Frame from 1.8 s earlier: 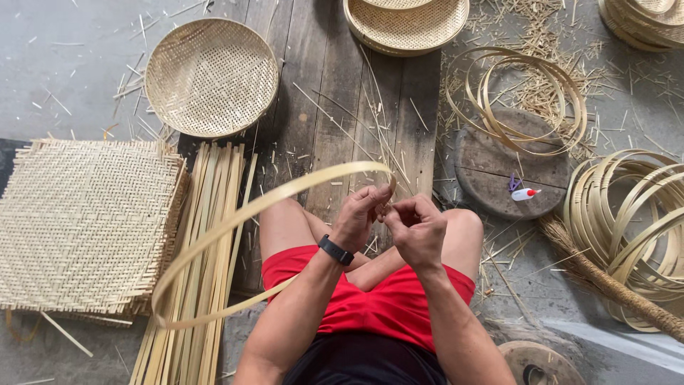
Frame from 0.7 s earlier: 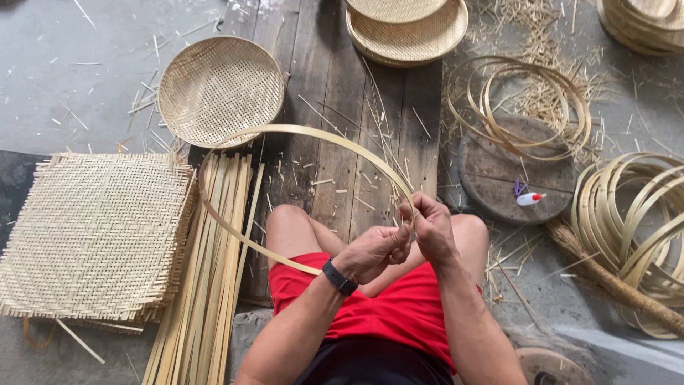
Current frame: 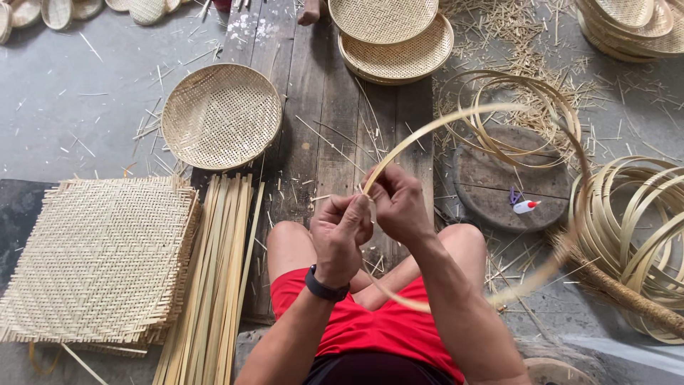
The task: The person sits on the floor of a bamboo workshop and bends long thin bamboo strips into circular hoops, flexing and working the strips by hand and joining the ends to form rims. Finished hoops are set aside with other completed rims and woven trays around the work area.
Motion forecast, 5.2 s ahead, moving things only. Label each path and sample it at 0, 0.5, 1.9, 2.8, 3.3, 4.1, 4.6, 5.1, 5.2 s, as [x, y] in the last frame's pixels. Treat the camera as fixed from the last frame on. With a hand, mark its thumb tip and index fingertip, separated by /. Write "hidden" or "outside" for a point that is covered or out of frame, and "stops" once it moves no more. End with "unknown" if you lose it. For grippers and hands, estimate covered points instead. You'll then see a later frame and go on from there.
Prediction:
bamboo hoop: [476, 209] [401, 198] [399, 238] [459, 258] [462, 255] [459, 265] [483, 156] [499, 120] [499, 120]
left hand: [359, 201]/[361, 204] [280, 177]/[290, 185] [289, 198]/[302, 206] [361, 196]/[364, 219] [373, 212]/[380, 235] [365, 220]/[371, 242] [274, 252]/[273, 244] [231, 328]/[198, 314] [237, 336]/[207, 324]
right hand: [377, 182]/[371, 181] [513, 199]/[517, 190] [480, 182]/[469, 177] [468, 166]/[493, 182] [505, 159]/[516, 190] [505, 181]/[504, 181] [530, 209]/[523, 213] [490, 183]/[482, 185] [445, 197]/[440, 199]

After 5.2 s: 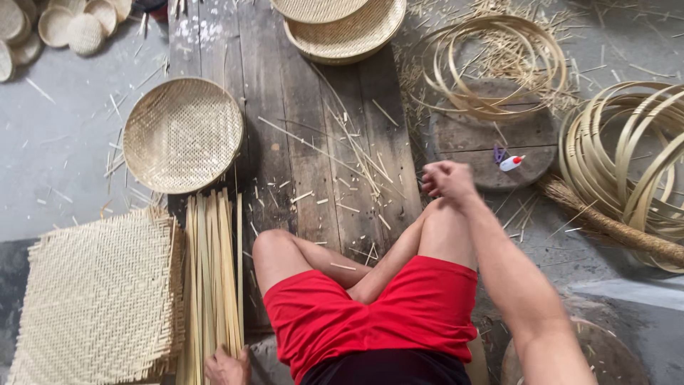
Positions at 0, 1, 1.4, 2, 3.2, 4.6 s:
long flat bamboo strip: hidden hidden [240, 276] [278, 192] [261, 185] [317, 128]
long flat bamboo strip: hidden hidden [249, 275] [221, 290] [202, 299] [229, 217]
left hand: [248, 341]/[216, 335] [229, 321]/[225, 317] [270, 303]/[263, 297] [237, 314]/[230, 311] [220, 344]/[212, 347] [258, 254]/[263, 241]
right hand: [426, 164]/[422, 166] [381, 201]/[385, 199] [292, 324]/[294, 322] [324, 255]/[325, 249] [316, 262]/[313, 266] [339, 223]/[337, 233]

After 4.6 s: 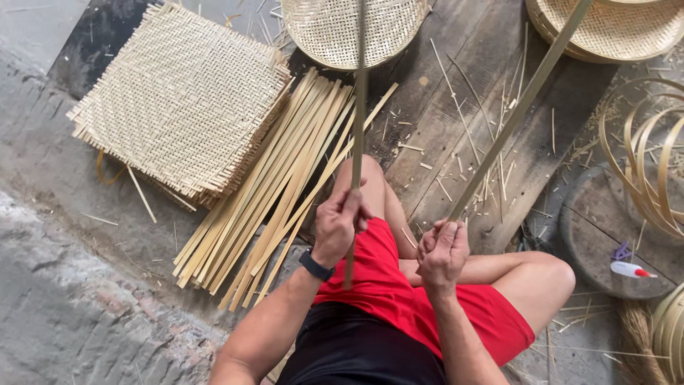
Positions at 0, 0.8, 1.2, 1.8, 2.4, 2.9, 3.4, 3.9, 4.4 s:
long flat bamboo strip: [510, 123] [606, 209] [563, 204] [528, 248] [498, 247] [458, 194] [455, 156] [479, 216] [484, 227]
long flat bamboo strip: [358, 139] [394, 251] [422, 250] [471, 263] [461, 261] [436, 205] [435, 168] [465, 219] [469, 230]
thin bamboo sliver: [454, 98] [454, 98] [454, 98] [454, 98] [454, 98] [454, 98] [515, 179] [448, 226] [441, 227]
left hand: [359, 193]/[368, 183] [280, 272]/[278, 273] [419, 249]/[422, 227] [453, 264]/[454, 269] [439, 261]/[438, 273] [392, 225]/[393, 238] [382, 202]/[384, 212] [430, 230]/[434, 234] [432, 243]/[438, 249]
right hand: [446, 222]/[434, 228] [518, 244]/[516, 239] [484, 242]/[484, 238] [502, 252]/[498, 250] [480, 248]/[480, 251] [492, 215]/[493, 213] [538, 214]/[538, 212] [459, 254]/[458, 250] [443, 253]/[438, 253]

